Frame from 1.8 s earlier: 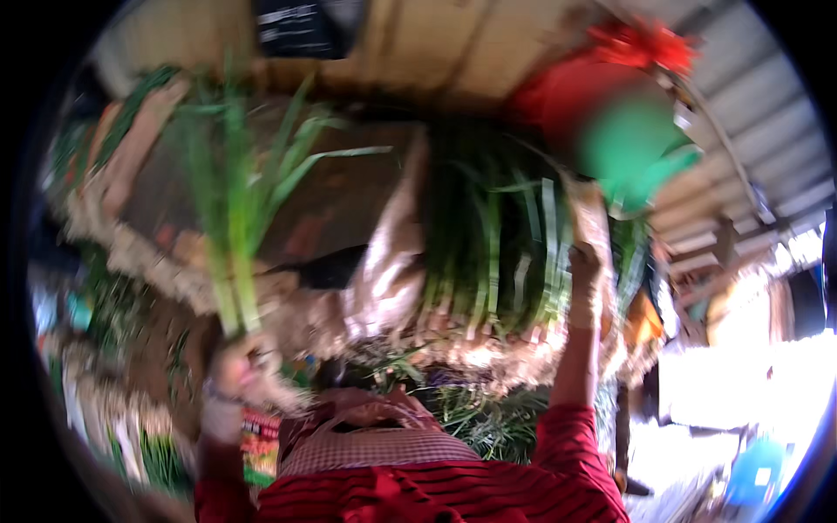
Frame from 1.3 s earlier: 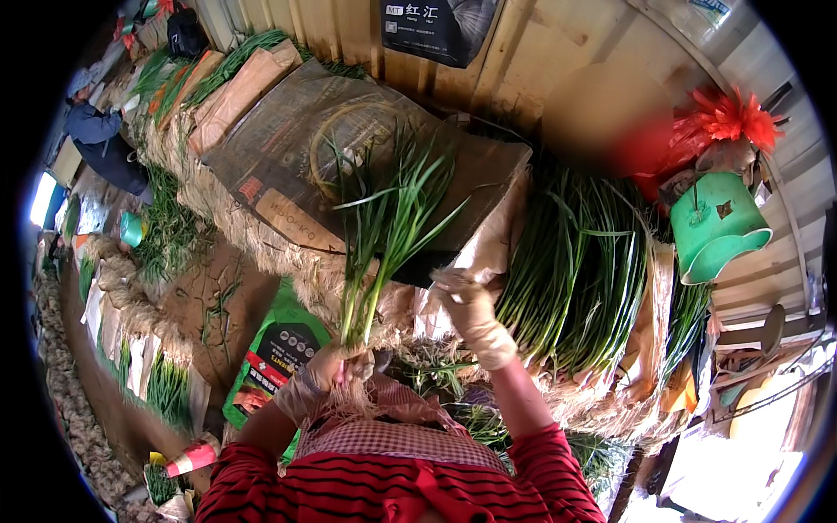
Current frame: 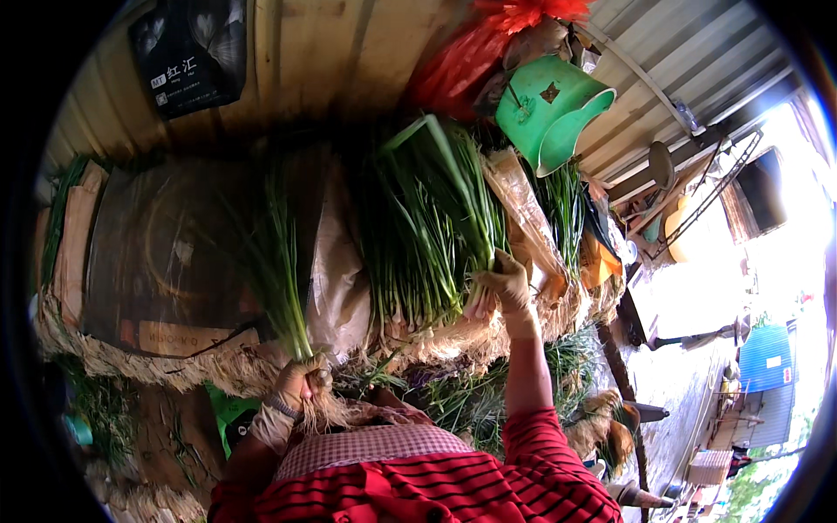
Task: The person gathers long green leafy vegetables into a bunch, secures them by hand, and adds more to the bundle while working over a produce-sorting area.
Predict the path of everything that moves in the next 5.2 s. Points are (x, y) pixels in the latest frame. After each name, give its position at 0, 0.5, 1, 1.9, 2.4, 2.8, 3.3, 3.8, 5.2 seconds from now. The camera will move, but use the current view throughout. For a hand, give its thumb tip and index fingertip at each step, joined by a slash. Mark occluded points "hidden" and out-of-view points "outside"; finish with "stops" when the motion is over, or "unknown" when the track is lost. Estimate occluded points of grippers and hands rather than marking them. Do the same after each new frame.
bunch of green garlic stalks: (282, 288) (289, 288) (305, 296) (294, 307) (286, 304) (297, 305) (328, 290) (337, 287) (327, 305)
single green garlic stalk: hidden hidden (433, 247) (343, 296) (345, 296) (342, 300) hidden hidden hidden
left hand: (315, 356)/(324, 355) (318, 357)/(326, 356) (354, 363)/(355, 367) (343, 377)/(339, 380) (332, 383)/(330, 382) (335, 379)/(338, 392) (363, 366)/(356, 384) (371, 356)/(379, 358) (370, 366)/(369, 364)
right hand: (479, 269)/(483, 262) (531, 253)/(530, 252) (431, 313)/(433, 306) (385, 327)/(377, 325) (364, 288)/(363, 279) (379, 371)/(381, 363) (352, 315)/(360, 304) (367, 323)/(374, 305) (398, 321)/(394, 322)

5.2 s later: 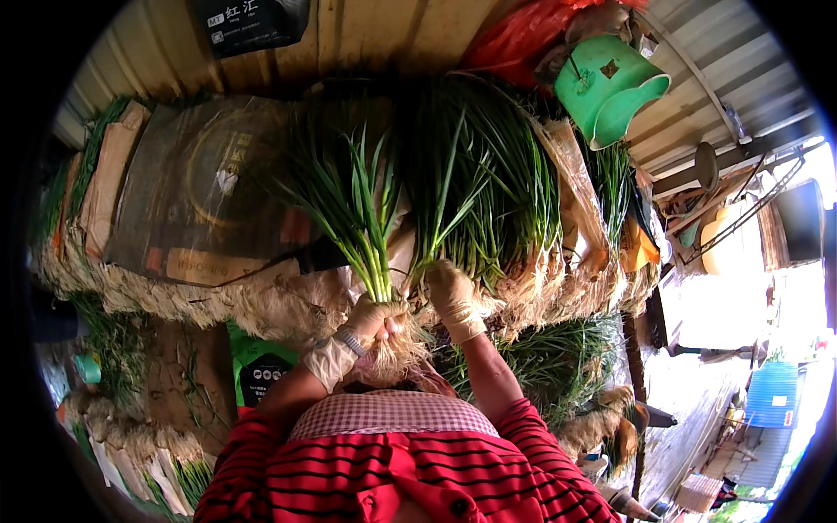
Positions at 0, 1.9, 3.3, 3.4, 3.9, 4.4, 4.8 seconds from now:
bunch of green garlic stalks: (365, 242) (355, 247) (344, 238) (343, 235) (350, 235) (358, 244) (346, 249)
single green garlic stalk: (438, 229) (434, 254) hidden hidden hidden hidden hidden
left hand: (402, 308)/(401, 307) (380, 337)/(378, 335) (375, 311)/(378, 303) (371, 310)/(374, 304) (383, 309)/(383, 309) (395, 321)/(391, 313) (377, 327)/(382, 324)
right hand: (435, 266)/(431, 267) (699, 374)/(701, 374) (474, 344)/(469, 341) (485, 377)/(477, 373) (463, 290)/(458, 285) (421, 318)/(420, 304) (463, 318)/(466, 299)

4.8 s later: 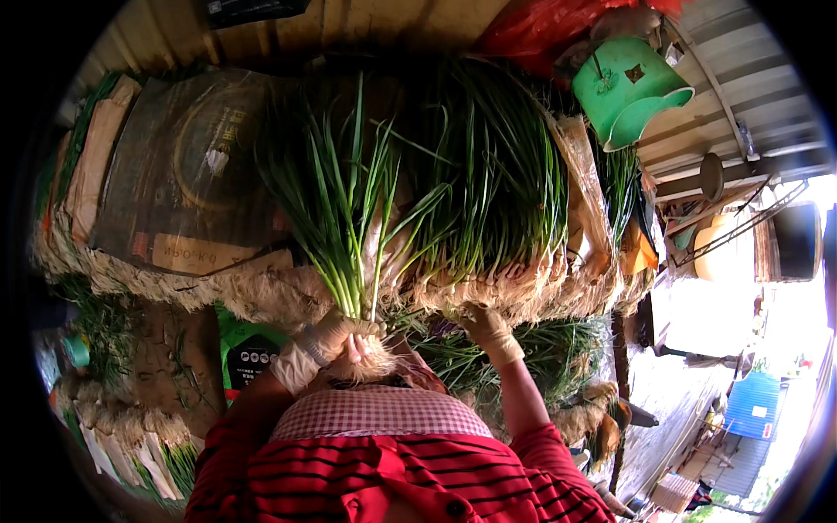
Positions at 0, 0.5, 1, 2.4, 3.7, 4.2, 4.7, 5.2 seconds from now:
bunch of green garlic stalks: (343, 242) (337, 245) (323, 227) (328, 223) (324, 215) (332, 207) (337, 213) (331, 221)
left hand: (374, 327)/(378, 322) (367, 326)/(371, 321) (339, 319)/(349, 310) (349, 308)/(348, 301) (357, 305)/(352, 295) (363, 298)/(358, 303) (364, 307)/(358, 308) (363, 306)/(361, 300)
right hand: (460, 315)/(464, 296) (419, 358)/(413, 352) (379, 268)/(386, 266) (365, 343)/(363, 342) (356, 258)/(371, 247) (332, 245)/(340, 230) (337, 245)/(353, 228) (444, 325)/(439, 323)

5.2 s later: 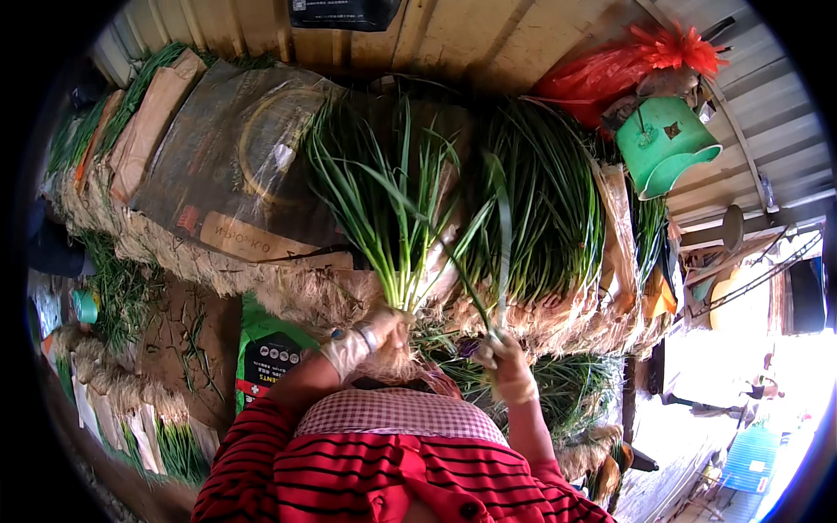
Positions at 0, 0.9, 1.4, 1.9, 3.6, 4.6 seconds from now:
bunch of green garlic stalks: (395, 233) (404, 244) (374, 237) (371, 223) (391, 248) (376, 245)
left hand: (415, 316)/(412, 310) (425, 322)/(425, 323) (383, 317)/(398, 318) (397, 314)/(399, 311) (400, 327)/(403, 331) (391, 325)/(394, 331)
right hand: (489, 341)/(484, 339) (433, 318)/(430, 300) (436, 288)/(438, 284) (446, 291)/(444, 290) (401, 353)/(395, 348) (398, 289)/(394, 287)

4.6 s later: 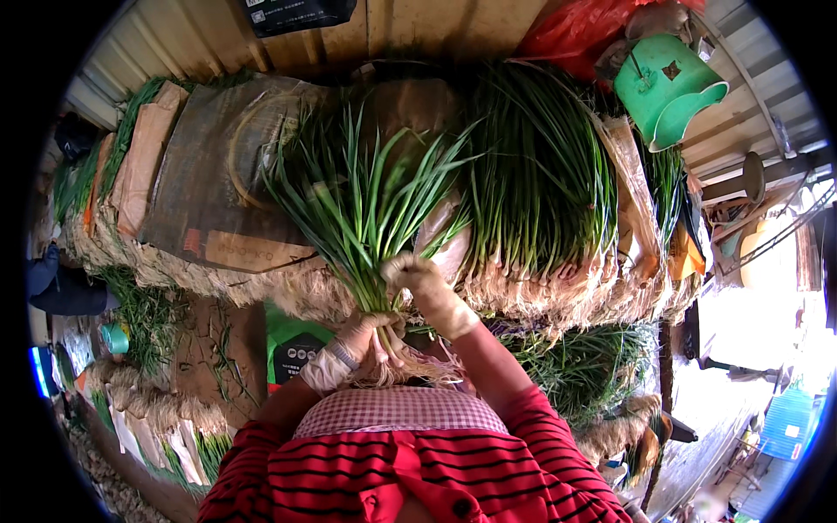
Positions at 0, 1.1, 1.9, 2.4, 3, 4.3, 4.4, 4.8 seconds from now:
bunch of green garlic stalks: (366, 235) (354, 235) (364, 235) (314, 213) (343, 215) (361, 218) (368, 215) (356, 221)
left hand: (391, 316)/(396, 321) (372, 309)/(377, 321) (389, 321)/(395, 315) (346, 323)/(340, 306) (371, 286)/(372, 284) (388, 281)/(401, 276) (395, 278)/(403, 282) (382, 288)/(388, 287)
right hand: (392, 278)/(388, 277) (404, 286)/(399, 264) (421, 240)/(421, 242) (497, 309)/(514, 297) (517, 292)/(520, 277) (473, 257)/(474, 251) (459, 256)/(467, 250) (503, 268)/(504, 256)

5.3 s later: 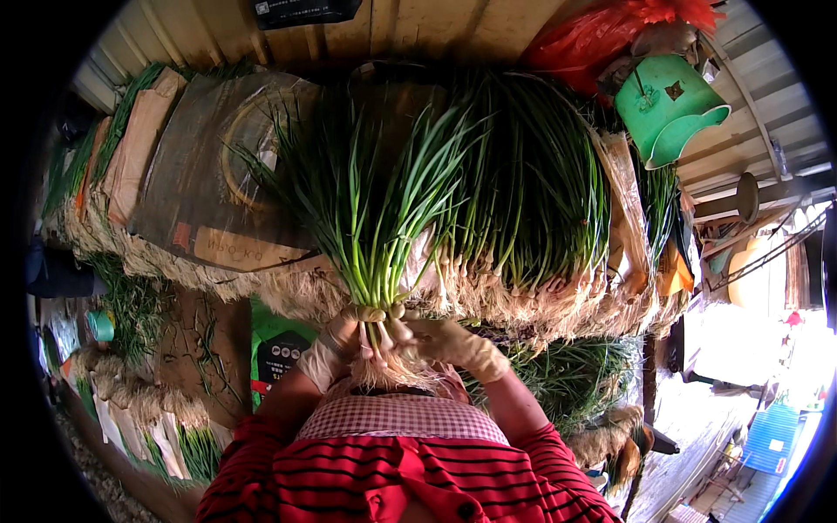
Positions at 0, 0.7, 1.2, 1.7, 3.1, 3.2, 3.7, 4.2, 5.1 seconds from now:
left hand: (379, 315)/(401, 312) (390, 320)/(400, 317) (377, 307)/(395, 302) (393, 308)/(391, 292) (392, 299)/(398, 296) (390, 299)/(400, 298) (387, 299)/(395, 292) (378, 308)/(387, 307) (373, 309)/(383, 308)
right hand: (410, 337)/(403, 318) (413, 261)/(407, 252) (467, 347)/(461, 340) (398, 278)/(416, 250) (406, 324)/(404, 315) (417, 320)/(415, 306) (425, 286)/(432, 274) (467, 301)/(468, 292) (412, 286)/(407, 274)

